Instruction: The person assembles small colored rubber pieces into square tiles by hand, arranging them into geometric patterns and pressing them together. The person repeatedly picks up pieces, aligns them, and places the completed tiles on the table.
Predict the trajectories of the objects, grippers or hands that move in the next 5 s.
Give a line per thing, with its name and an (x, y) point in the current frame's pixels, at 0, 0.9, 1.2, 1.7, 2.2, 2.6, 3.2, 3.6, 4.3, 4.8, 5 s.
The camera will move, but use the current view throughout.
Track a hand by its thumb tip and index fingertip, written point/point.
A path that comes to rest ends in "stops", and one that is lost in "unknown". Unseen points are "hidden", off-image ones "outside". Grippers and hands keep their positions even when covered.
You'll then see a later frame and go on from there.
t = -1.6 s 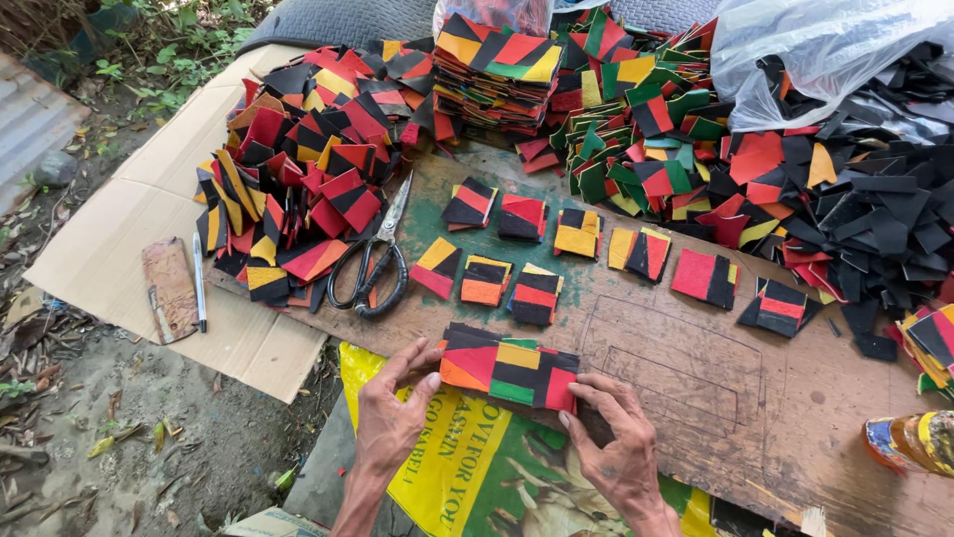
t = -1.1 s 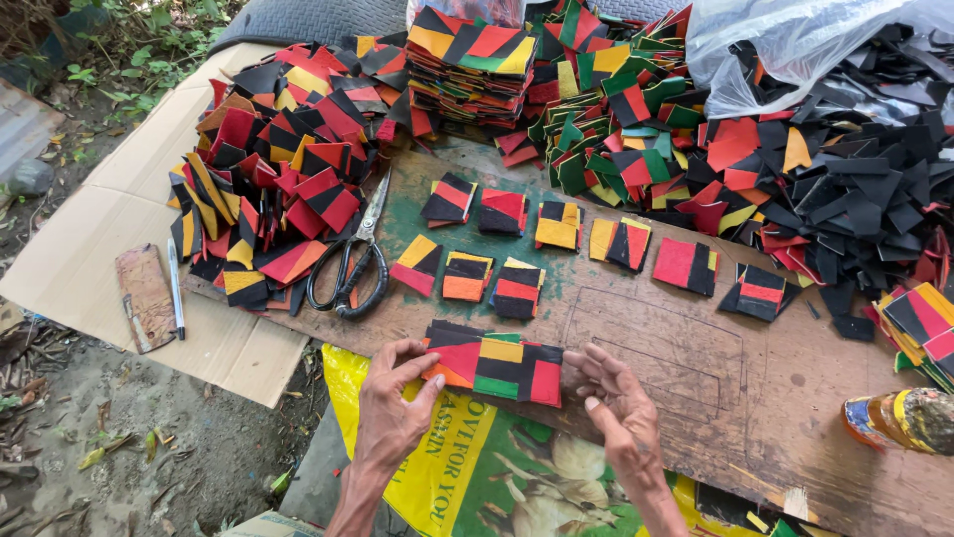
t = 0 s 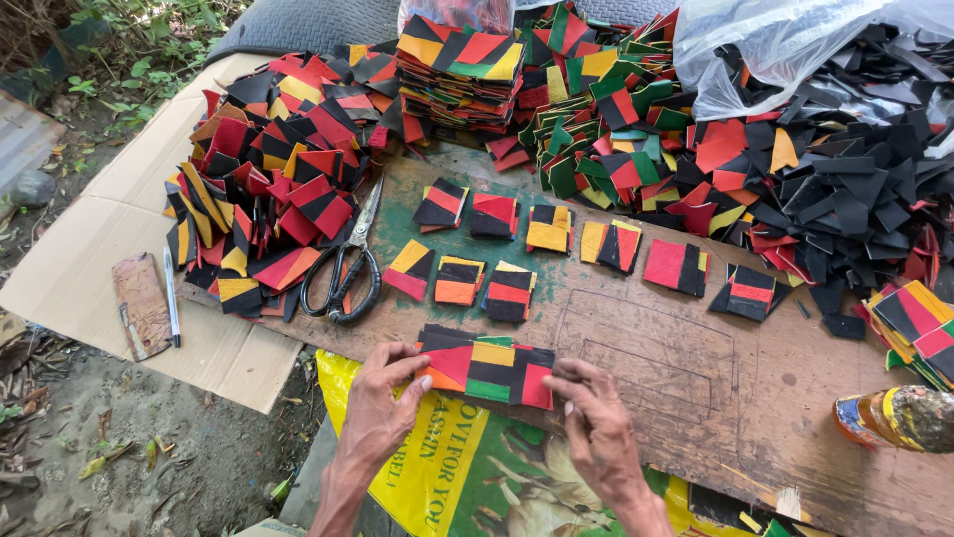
black tile with red stripe: (508, 294) (514, 303) (626, 361) (634, 353) (666, 359) (708, 388) (658, 400) (699, 391) (691, 402) stops
green, blue and red tile: hidden hidden hidden hidden (631, 357) (639, 368) (636, 365) (606, 353) (633, 383) (638, 384) (622, 373)
left hand: (428, 381)/(425, 356) (519, 291)/(544, 252) (632, 363)/(659, 304) (593, 329)/(601, 295) (599, 357)/(622, 316) (625, 391)/(632, 359) (627, 362)/(636, 351) (612, 350)/(611, 326) (636, 407)/(637, 363) (635, 394)/(614, 356) (628, 384)/(625, 353)
right hand: (574, 406)/(552, 380) (643, 421)/(647, 403) (690, 414)/(686, 409) (627, 387)/(648, 343) (657, 359)/(661, 346) (708, 394)/(713, 377) (664, 410)/(662, 385) (697, 400)/(700, 379) (695, 409)/(702, 387) stops

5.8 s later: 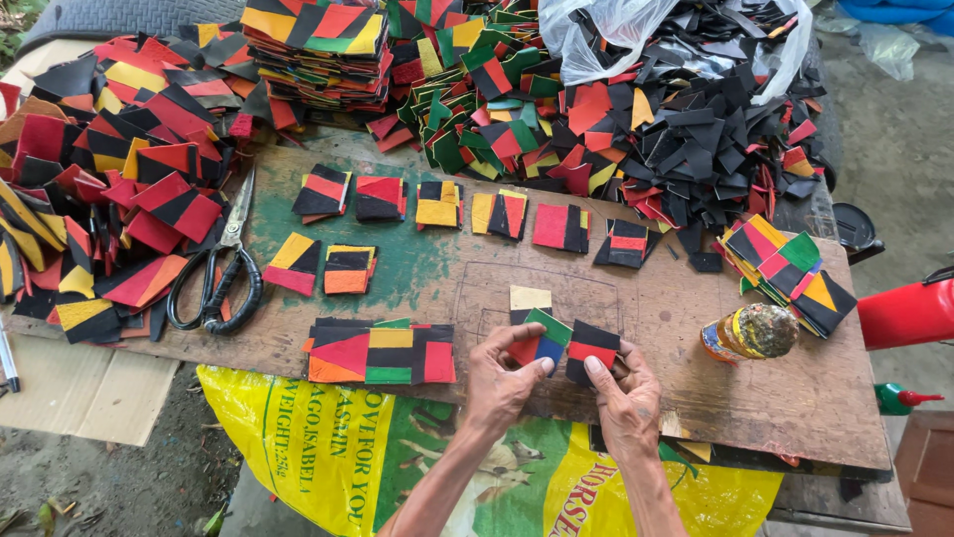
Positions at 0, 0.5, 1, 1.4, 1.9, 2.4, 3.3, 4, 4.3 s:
right hand: (592, 362)/(600, 336) (595, 361)/(602, 336) (593, 361)/(601, 337) (591, 361)/(599, 338) (581, 371)/(597, 341) (576, 374)/(596, 340) (572, 374)/(599, 337) (576, 374)/(583, 349) (574, 375)/(583, 348)

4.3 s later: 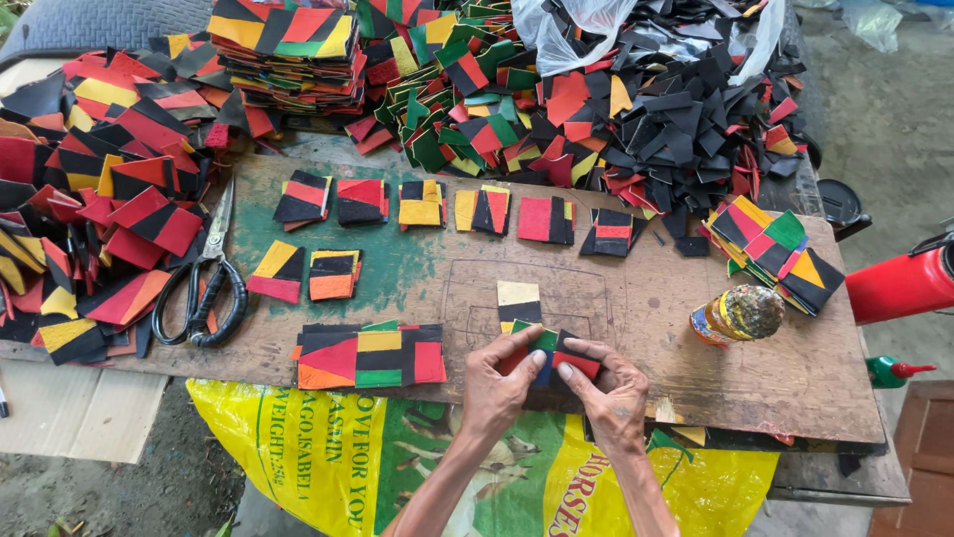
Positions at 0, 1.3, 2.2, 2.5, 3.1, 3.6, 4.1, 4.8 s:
green, blue and red tile: (531, 355) (534, 358) (536, 359) (537, 360) (540, 369) (541, 374) (546, 361) (542, 360)
left hand: (545, 359)/(541, 327) (554, 360)/(545, 331) (550, 352)/(542, 330) (550, 352)/(543, 331) (550, 347)/(543, 333) (553, 349)/(546, 341) (541, 343)/(515, 308) (548, 349)/(533, 325)
right hand: (563, 369)/(571, 342) (568, 359)/(573, 338) (569, 357)/(574, 338) (568, 358)/(575, 339) (570, 359)/(577, 340) (569, 363)/(578, 336) (591, 351)/(589, 330) (577, 365)/(572, 362)

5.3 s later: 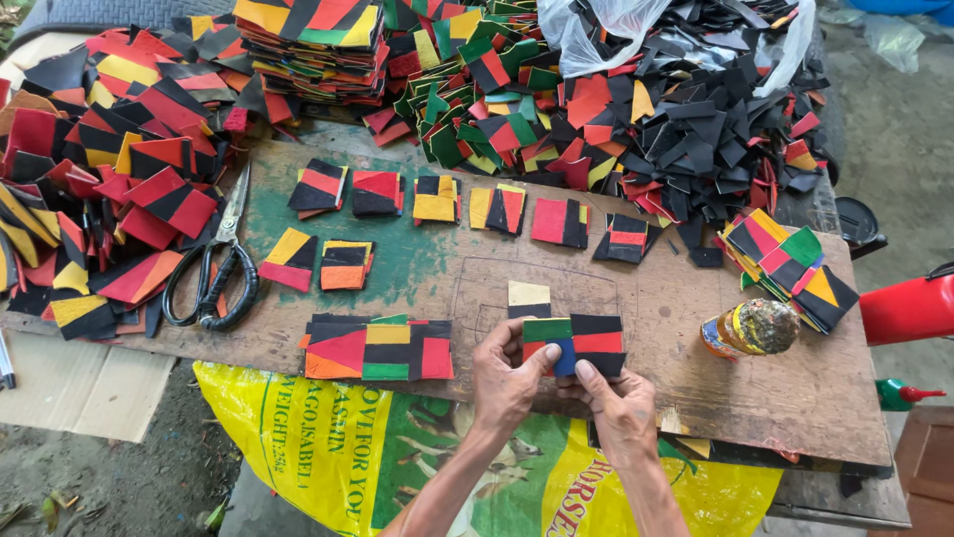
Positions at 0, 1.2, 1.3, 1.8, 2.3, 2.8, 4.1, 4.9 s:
black tile with red stripe: (598, 343) (656, 346) (658, 347) (657, 350) (640, 347) (639, 348) stops
green, blue and red tile: (549, 345) (603, 339) (605, 342) (606, 341) (588, 344) stops
yellow, black and cream striped tile: (529, 303) (536, 300) (538, 300) (535, 330) stops
left hand: (557, 349)/(545, 324) (534, 335)/(548, 306) (537, 321)/(546, 304) (537, 337)/(525, 298) (539, 345)/(530, 309) (538, 344)/(527, 305) (503, 321)/(529, 315) (541, 356)/(530, 307)
right hand: (586, 366)/(578, 361) (609, 365)/(621, 351) (607, 366)/(621, 351) (608, 361)/(633, 340) (590, 363)/(601, 355) (584, 367)/(603, 351) (574, 377)/(579, 355) (567, 361)/(578, 350)

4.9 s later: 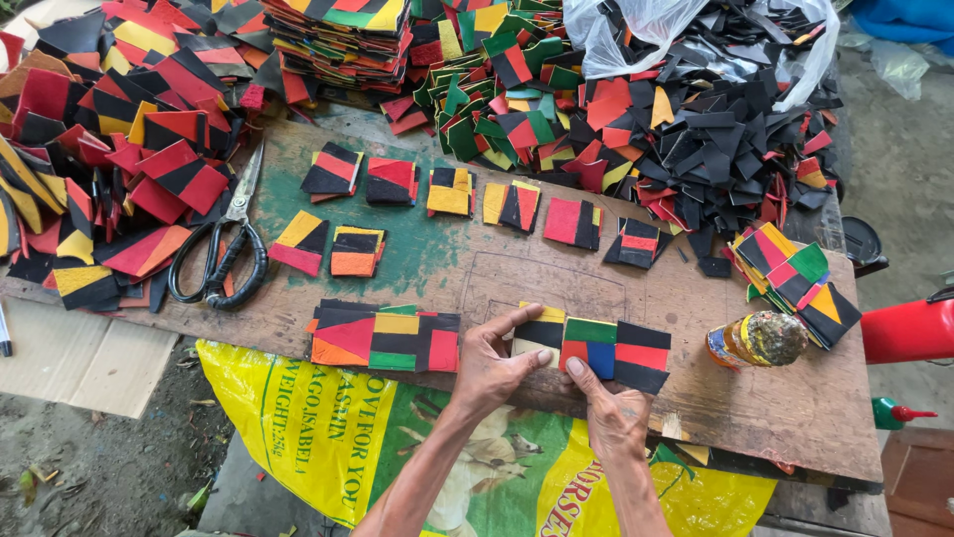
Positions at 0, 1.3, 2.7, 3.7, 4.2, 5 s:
black tile with red stripe: (641, 357) (641, 358) (626, 380) (627, 420) stops
green, blue and red tile: (589, 349) (588, 350) (578, 371) (591, 399) stops
yellow, black and cream striped tile: (538, 336) (539, 336) (530, 351) (548, 368) stops
left hand: (550, 356)/(541, 307) (555, 356)/(542, 307) (550, 368)/(535, 325) (567, 383)/(552, 340) (564, 379)/(551, 342) (571, 385)/(558, 350)
right hand: (575, 363)/(585, 352) (572, 365)/(585, 355) (625, 376)/(678, 334) (582, 390)/(585, 336) stops

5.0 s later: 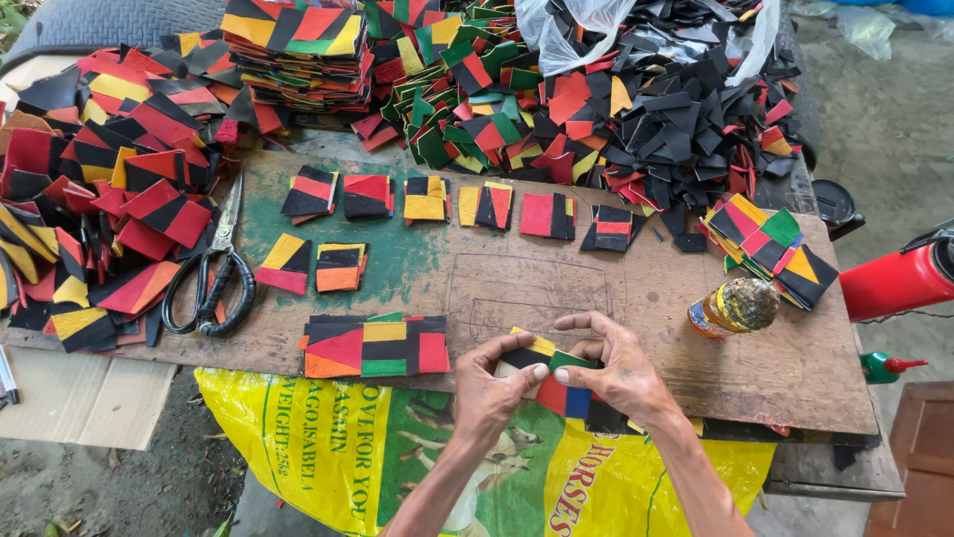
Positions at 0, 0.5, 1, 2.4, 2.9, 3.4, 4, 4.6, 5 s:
black tile with red stripe: (601, 403) (600, 403) (602, 403) hidden hidden (597, 349) (615, 351) (619, 359) (618, 369)
green, blue and red tile: (566, 385) (564, 383) (568, 387) (563, 392) (557, 395) (559, 356) (572, 361) (570, 362) (568, 369)
left hand: (546, 371)/(533, 339) (541, 366)/(527, 338) (545, 366)/(533, 339) (541, 361)/(529, 341) (539, 362)/(530, 354) (518, 346)/(494, 309) (532, 355)/(519, 331) (535, 356)/(523, 331) (539, 361)/(521, 329)
right hand: (558, 379)/(558, 328) (556, 374)/(560, 326) (559, 377)/(559, 329) (554, 375)/(552, 332) (541, 375)/(545, 337) (626, 363)/(658, 344) (559, 366)/(572, 346) (564, 366)/(580, 343) (554, 370)/(575, 352)

